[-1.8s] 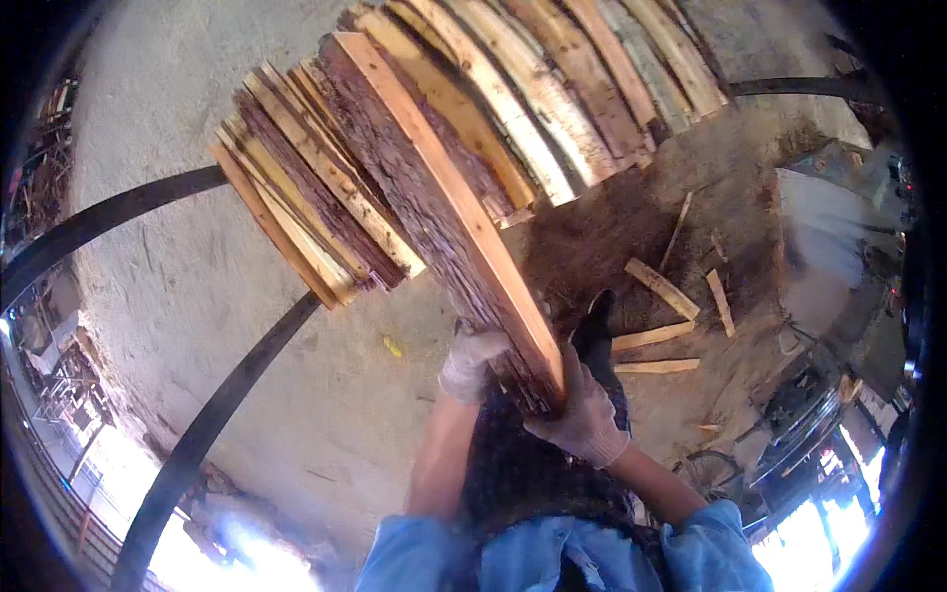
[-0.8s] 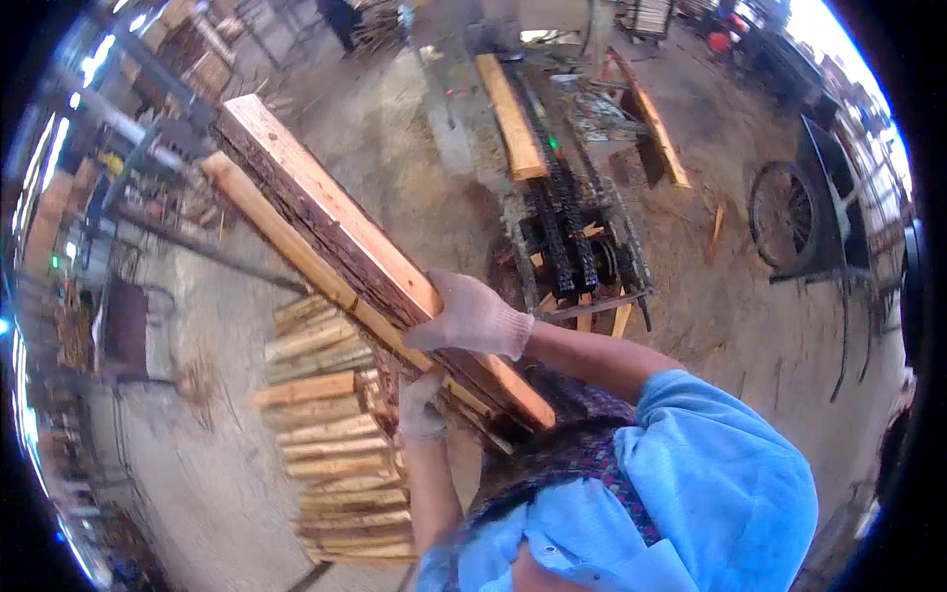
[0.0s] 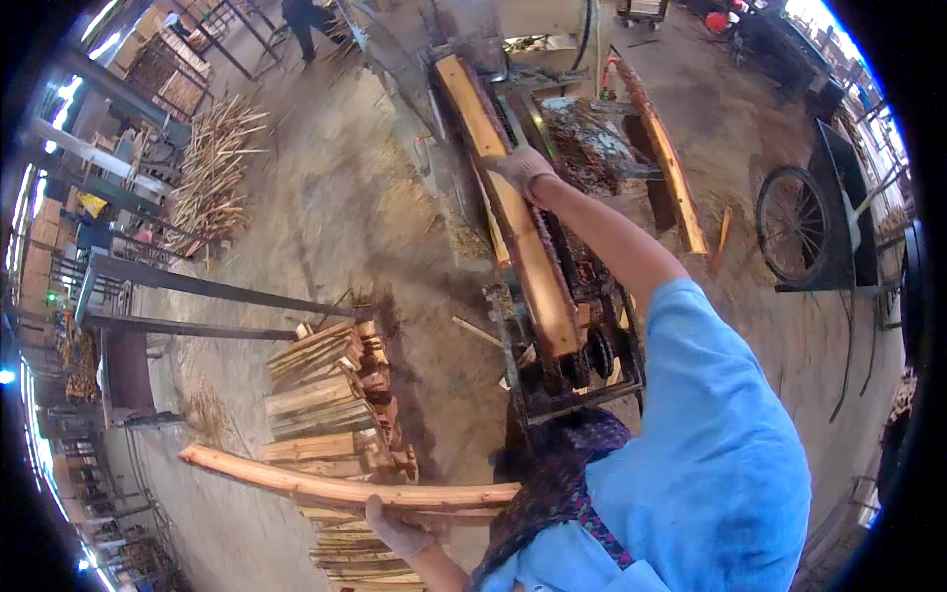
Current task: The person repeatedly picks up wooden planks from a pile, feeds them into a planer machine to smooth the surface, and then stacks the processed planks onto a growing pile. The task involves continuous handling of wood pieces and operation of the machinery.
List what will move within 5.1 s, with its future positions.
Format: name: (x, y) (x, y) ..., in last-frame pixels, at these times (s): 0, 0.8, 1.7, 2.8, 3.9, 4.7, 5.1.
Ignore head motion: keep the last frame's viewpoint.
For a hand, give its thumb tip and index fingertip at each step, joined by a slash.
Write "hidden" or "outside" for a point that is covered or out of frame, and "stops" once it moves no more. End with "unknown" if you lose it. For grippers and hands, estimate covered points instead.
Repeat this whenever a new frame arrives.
bark-edged orange plank: (512, 207) (502, 224) (515, 278) (515, 278) hidden hidden hidden
bark-edged golden plank: (352, 491) (341, 496) (317, 513) (557, 306) (500, 218) stops
bark-edged pale plank: (363, 512) (354, 517) (336, 542) (339, 459) (319, 438) (580, 282) (533, 223)
left hand: (367, 502)/(377, 483) (368, 513)/(378, 492) (378, 539)/(364, 510) (400, 503)/(381, 469) (362, 488)/(368, 451) (473, 515)/(470, 496) (489, 513)/(470, 497)
right hand: (482, 165)/(510, 173) (484, 169)/(502, 170) (503, 312)/(512, 265) (561, 270)/(567, 258) (494, 309)/(481, 274) (587, 204)/(584, 181) (522, 167)/(531, 165)

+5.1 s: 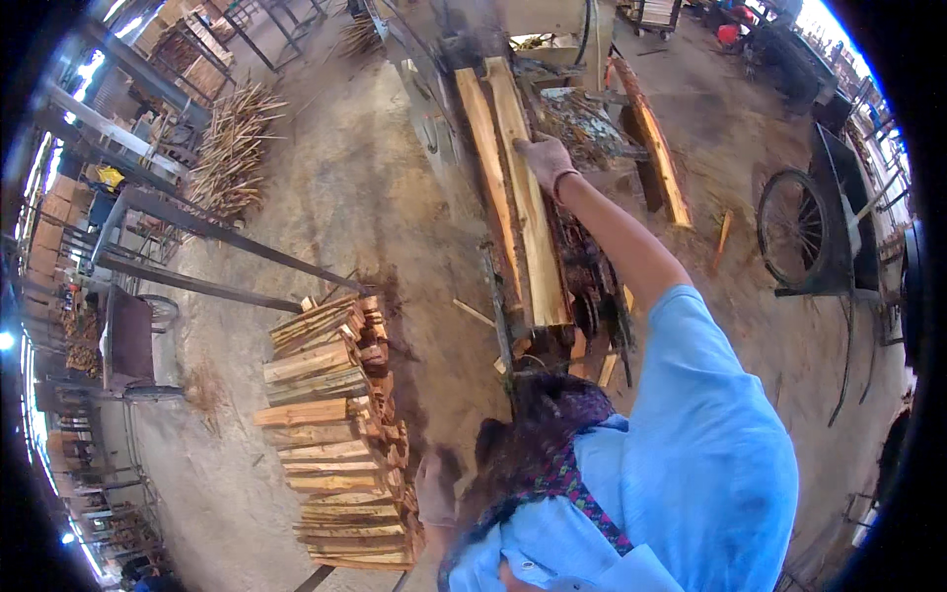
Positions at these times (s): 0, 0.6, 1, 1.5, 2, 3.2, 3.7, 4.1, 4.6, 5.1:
bark-edged pale plank: (527, 192) (515, 215) (507, 239) stops
bundle of yellowish planks: hidden hidden hidden hidden hidden (318, 360) (322, 371) (334, 374) (312, 353) (312, 353)
left hand: (470, 469)/(452, 451) (468, 459)/(464, 449) (429, 470)/(438, 465) (377, 489)/(386, 484) (397, 510)/(412, 508) (313, 374)/(330, 378) (308, 374)/(321, 373) (318, 378)/(326, 379) (316, 394)/(327, 390) (338, 391)/(341, 388)
right hand: (516, 138)/(526, 140) (475, 140)/(494, 141) (516, 253)/(511, 233) (386, 387)/(394, 368) (363, 343)/(375, 341) (327, 362)/(332, 343) (327, 366)/(330, 356) (339, 358)/(349, 354) (324, 392)/(336, 380) (315, 399)/(330, 379)

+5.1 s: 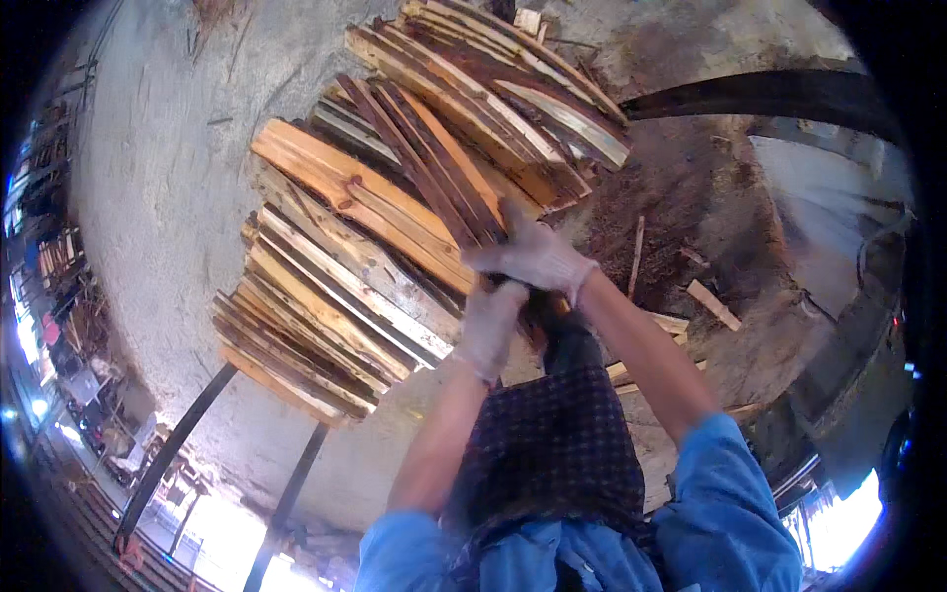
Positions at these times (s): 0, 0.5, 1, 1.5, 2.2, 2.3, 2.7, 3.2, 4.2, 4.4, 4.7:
bark-edged pale plank: (791, 486) (791, 486) (791, 486) (791, 486) (791, 486) (791, 486) (791, 486) (791, 486) (791, 486) (791, 486) (830, 497)
bundle of dark-barked planks: (436, 170) (490, 220) (483, 240) (530, 346) (664, 591) outside (765, 559) (738, 576) (774, 542) (745, 552) (731, 559)
left hand: (521, 284)/(516, 259) (517, 350)/(509, 317) (516, 350)/(500, 311) (504, 498)/(507, 434) outside outside outside/(747, 569) outside/(729, 571) (765, 558)/(771, 536) (757, 550)/(771, 525) (756, 487)/(768, 471)
right hand: (468, 254)/(501, 208) (509, 304)/(496, 311) (486, 326)/(480, 308) (505, 476)/(518, 398) outside/(622, 577) outside/(648, 579) outside/(723, 563) outside/(708, 574) (736, 551)/(749, 524) (731, 558)/(736, 536) (710, 578)/(720, 541)

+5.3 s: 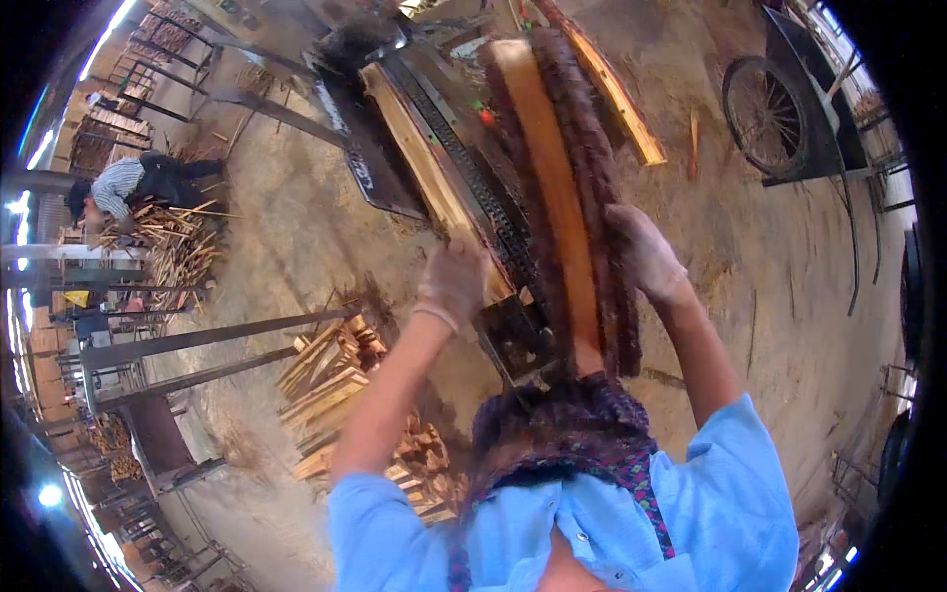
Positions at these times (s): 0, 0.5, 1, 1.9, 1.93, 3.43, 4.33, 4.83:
bundle of dark-barked planks: (574, 207) (444, 159) (424, 152) (420, 148) (417, 150) (437, 156) stops
left hand: (477, 277)/(474, 262) (469, 354)/(448, 329) (468, 391)/(456, 370) (462, 382)/(459, 369) (463, 382)/(460, 368) (440, 506)/(445, 502) (456, 525)/(464, 517) (441, 488)/(447, 483)
right hand: (611, 228)/(595, 216) (417, 162)/(453, 142) (401, 160)/(431, 133) (401, 155)/(426, 118) (401, 157)/(426, 120) (475, 477)/(473, 453) (385, 421)/(383, 396) (366, 384)/(353, 361)

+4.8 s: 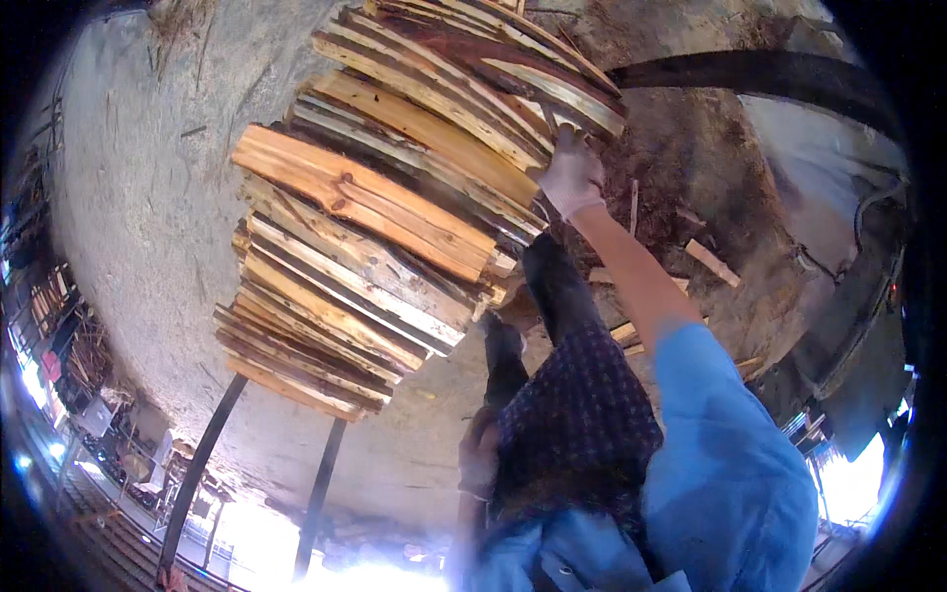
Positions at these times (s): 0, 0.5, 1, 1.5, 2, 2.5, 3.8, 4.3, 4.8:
bundle of yellowish planks: (436, 92) (460, 127) (505, 242) (529, 359) (642, 457) (782, 490) (702, 513) (807, 439) (819, 335)
left hand: (492, 426)/(487, 408) (515, 207)/(503, 197) (523, 290)/(525, 256) (529, 437)/(518, 394) (554, 524)/(538, 498) (656, 554)/(689, 541) (733, 545)/(743, 526) (655, 479)/(672, 452) (557, 475)/(551, 451)
right hand: (530, 173)/(562, 135) (554, 225)/(576, 208) (547, 270)/(541, 271) (538, 376)/(528, 363) (596, 499)/(629, 462) (711, 538)/(731, 494) (688, 533)/(709, 513) (825, 451)/(823, 429) (860, 316)/(849, 316)

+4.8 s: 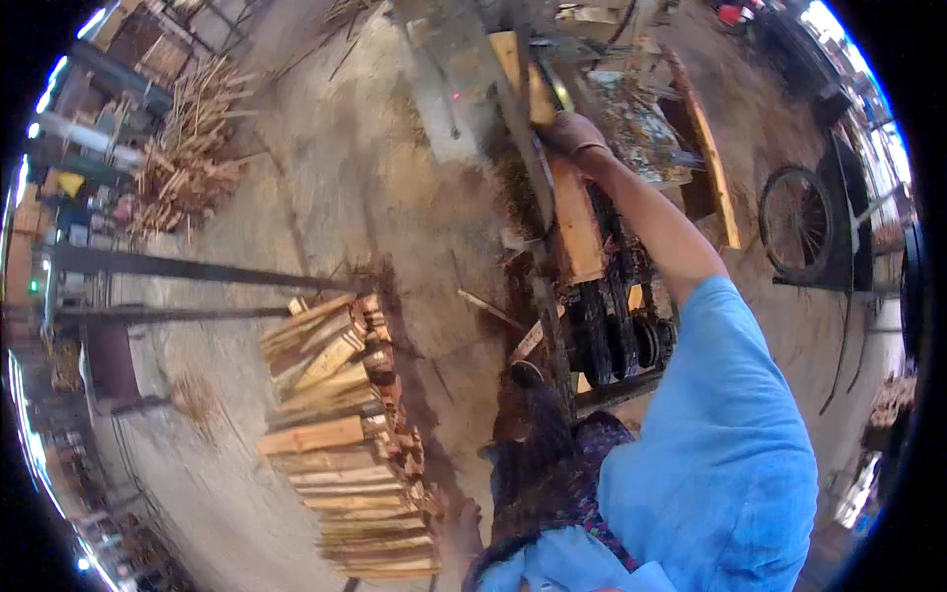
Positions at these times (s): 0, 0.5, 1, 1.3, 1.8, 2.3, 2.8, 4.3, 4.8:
bundle of yellowish planks: (562, 185) (607, 214) hidden hidden hidden hidden hidden hidden hidden
bunch of bark-covered and knotty planks: (348, 489) (348, 489) (348, 489) (348, 489) (347, 493) (357, 493) (354, 498) (356, 508) (356, 508)
left hand: (461, 500)/(460, 489) (483, 513)/(475, 506) (442, 525)/(442, 518) (420, 527)/(424, 520) (375, 490)/(377, 503) (379, 495)/(387, 494) (385, 505)/(385, 501) (399, 547)/(403, 558) (395, 576)/(396, 573)
right hand: (536, 125)/(556, 133) (587, 168)/(603, 144) (413, 469)/(408, 440) (392, 459)/(404, 449) (398, 466)/(404, 460) (399, 495)/(408, 482) (401, 515)/(403, 488) (452, 515)/(444, 503) (413, 538)/(408, 518)

